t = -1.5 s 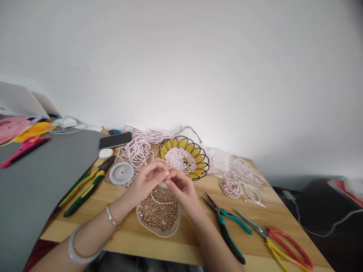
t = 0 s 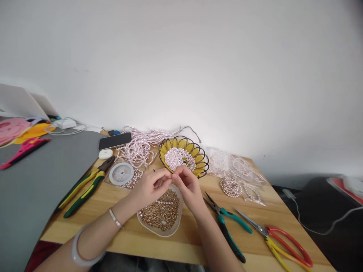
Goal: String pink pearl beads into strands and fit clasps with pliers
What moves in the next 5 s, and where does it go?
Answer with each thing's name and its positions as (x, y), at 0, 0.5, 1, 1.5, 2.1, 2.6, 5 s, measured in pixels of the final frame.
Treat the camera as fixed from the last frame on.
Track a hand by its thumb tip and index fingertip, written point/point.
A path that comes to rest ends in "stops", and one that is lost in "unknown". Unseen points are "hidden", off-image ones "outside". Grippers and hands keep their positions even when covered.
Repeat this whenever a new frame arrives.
short strand of pink pearls and gold beads: (164, 202) (163, 202) (161, 201) (162, 192) (169, 179) (171, 181) (171, 182)
left hand: (170, 180)/(169, 185) (167, 176)/(166, 182) (164, 172)/(162, 180) (160, 168)/(159, 176) (163, 172)/(160, 181) (162, 173)/(159, 181) (166, 177)/(163, 186)
right hand: (173, 173)/(175, 181) (172, 184)/(173, 193) (176, 200)/(174, 206) (172, 186)/(174, 188) (180, 176)/(174, 174) (182, 173)/(177, 170) (182, 172)/(174, 167)

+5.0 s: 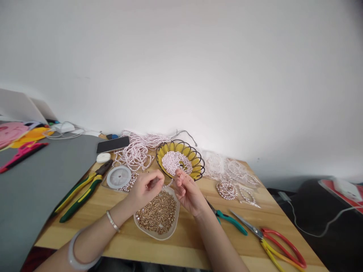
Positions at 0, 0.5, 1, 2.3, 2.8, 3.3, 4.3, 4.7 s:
short strand of pink pearls and gold beads: (168, 184) (166, 184) (164, 184) (164, 182) (164, 183) (168, 180) (168, 188) (165, 193)
left hand: (163, 180)/(160, 189) (160, 176)/(159, 184) (159, 174)/(158, 183) (161, 177)/(160, 186) (161, 175)/(162, 182) (165, 178)/(165, 181) (160, 177)/(163, 180) (162, 182)/(161, 189)
right hand: (178, 175)/(171, 170) (176, 176)/(170, 171) (175, 176)/(170, 174) (174, 176)/(171, 174) (173, 176)/(171, 175) (180, 172)/(177, 168) (177, 177)/(177, 178) (176, 180)/(176, 180)

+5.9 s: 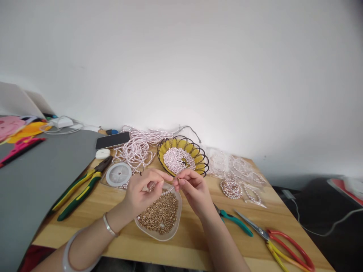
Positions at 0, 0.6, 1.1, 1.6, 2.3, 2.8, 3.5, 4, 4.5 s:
left hand: (162, 181)/(164, 188) (164, 180)/(165, 185) (163, 180)/(166, 184) (163, 179)/(166, 184) (168, 181)/(171, 184) (168, 180)/(169, 181) (167, 179)/(168, 182) (169, 180)/(170, 185) (170, 182)/(170, 185)

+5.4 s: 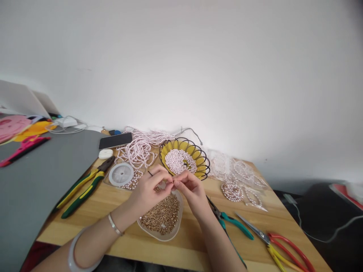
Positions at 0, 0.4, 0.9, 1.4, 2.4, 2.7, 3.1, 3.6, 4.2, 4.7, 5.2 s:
left hand: (169, 182)/(171, 184) (167, 184)/(168, 186) (165, 185)/(168, 187) (166, 181)/(167, 183) (169, 181)/(171, 185) (169, 181)/(172, 186) (168, 185)/(170, 190) (166, 186)/(167, 192) (172, 186)/(173, 188) (167, 186)/(168, 190) (168, 186)/(168, 189)
right hand: (174, 181)/(174, 183) (173, 180)/(172, 185) (173, 182)/(172, 186) (175, 178)/(175, 181) (173, 179)/(174, 182) (171, 180)/(174, 182) (172, 181)/(173, 187) (183, 175)/(183, 181) (174, 181)/(176, 187) (175, 181)/(176, 187) (179, 178)/(180, 183)

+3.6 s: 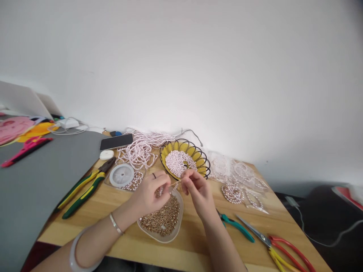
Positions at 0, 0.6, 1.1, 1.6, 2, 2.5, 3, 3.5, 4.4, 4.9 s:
short strand of pink pearls and gold beads: (164, 191) (164, 190) (162, 190) (165, 191) (166, 189) (172, 197) (165, 195) (160, 182) (162, 184) (165, 185)
left hand: (166, 187)/(167, 193) (172, 187)/(174, 190) (167, 187)/(168, 191) (168, 187)/(168, 190) (169, 187)/(170, 189) (175, 187)/(175, 190) (169, 181)/(167, 183) (160, 168)/(157, 171) (166, 172)/(165, 175) (171, 174)/(171, 177)
right hand: (183, 177)/(183, 182) (175, 182)/(176, 189) (175, 182)/(177, 189) (180, 179)/(181, 184) (188, 175)/(188, 179) (187, 173)/(184, 167) (183, 175)/(181, 169) (165, 192)/(170, 197) (177, 179)/(169, 183) (171, 181)/(174, 184)

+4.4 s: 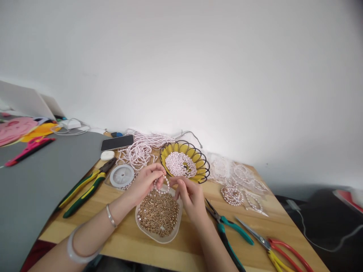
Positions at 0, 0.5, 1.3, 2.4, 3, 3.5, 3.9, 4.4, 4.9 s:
short strand of pink pearls and gold beads: (162, 185) (164, 186) (167, 187) (168, 199) (157, 195) (155, 183) stops
left hand: (166, 173)/(165, 175) (170, 175)/(171, 178) (169, 183)/(170, 183) (177, 191)/(172, 194) (171, 179)/(167, 186) (166, 167)/(165, 171) (164, 164)/(165, 167) (165, 167)/(167, 168) (166, 168)/(166, 169)
right hand: (177, 179)/(168, 184) (171, 182)/(173, 184) (174, 182)/(172, 187) (176, 181)/(176, 185) (173, 187)/(171, 190) (155, 205)/(149, 208) (145, 212)/(142, 216) (149, 211)/(146, 215) (156, 211)/(151, 216)

